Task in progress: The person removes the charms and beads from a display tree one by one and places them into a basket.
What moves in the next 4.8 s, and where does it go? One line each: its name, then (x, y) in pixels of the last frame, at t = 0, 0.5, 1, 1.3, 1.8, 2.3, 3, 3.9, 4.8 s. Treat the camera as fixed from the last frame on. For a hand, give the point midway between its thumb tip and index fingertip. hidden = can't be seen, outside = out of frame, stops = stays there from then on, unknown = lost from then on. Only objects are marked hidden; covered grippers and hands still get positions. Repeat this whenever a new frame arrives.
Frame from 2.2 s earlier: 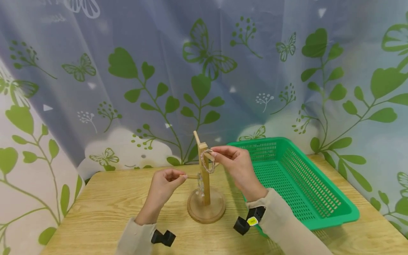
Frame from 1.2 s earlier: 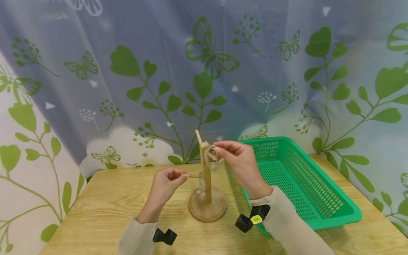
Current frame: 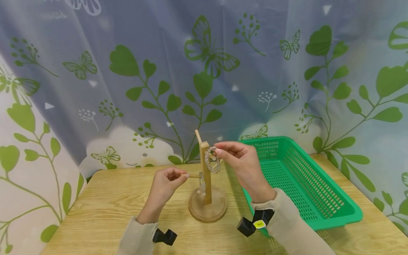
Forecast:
translucent grey bead bracelet: (213, 159) (214, 161) (215, 163) (218, 165) (228, 166) (235, 165) (251, 168) (260, 168) (259, 173)
left hand: (189, 173) (189, 173) (189, 173) (189, 173) (190, 173) (189, 171) (185, 158) (191, 140) (198, 131)
right hand: (215, 147) (216, 149) (217, 150) (220, 153) (229, 155) (237, 153) (250, 156) (256, 157) (255, 162)

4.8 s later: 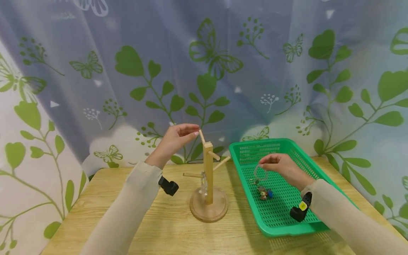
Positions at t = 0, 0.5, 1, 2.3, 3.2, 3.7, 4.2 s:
wooden display tree with pegs: (210, 185) (210, 185) (208, 185) (199, 184) (200, 184) (198, 186) (197, 186)
translucent grey bead bracelet: (260, 174) (256, 193) stops
left hand: (200, 131) (204, 133) (200, 134) (184, 137) (181, 140) (178, 142) (177, 144)
right hand: (257, 163) (255, 166) (253, 167) (233, 172) (218, 194) (211, 196) (207, 186)

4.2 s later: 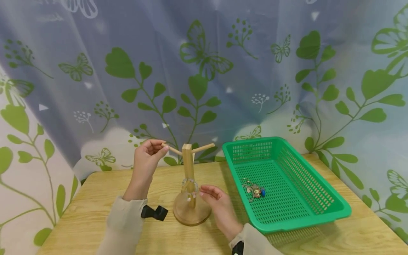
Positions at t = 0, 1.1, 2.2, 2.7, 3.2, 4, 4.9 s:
clear bead bracelet with white charm: (190, 189) (190, 190) (186, 187) (186, 185) (185, 187) (190, 192) (215, 188)
right hand: (201, 186) (194, 186) (190, 184) (189, 183) (189, 185) (195, 188) (219, 187)

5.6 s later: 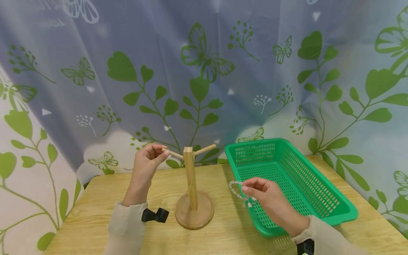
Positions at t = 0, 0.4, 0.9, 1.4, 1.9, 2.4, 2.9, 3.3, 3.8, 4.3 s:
clear bead bracelet with white charm: (239, 191) (244, 188) (252, 178) (256, 171) (257, 168) (257, 166) (260, 169) (261, 175) (258, 186) (258, 186)
right hand: (240, 184) (245, 181) (252, 171) (256, 165) (256, 161) (254, 159) (257, 161) (258, 167) (256, 176) (254, 175)

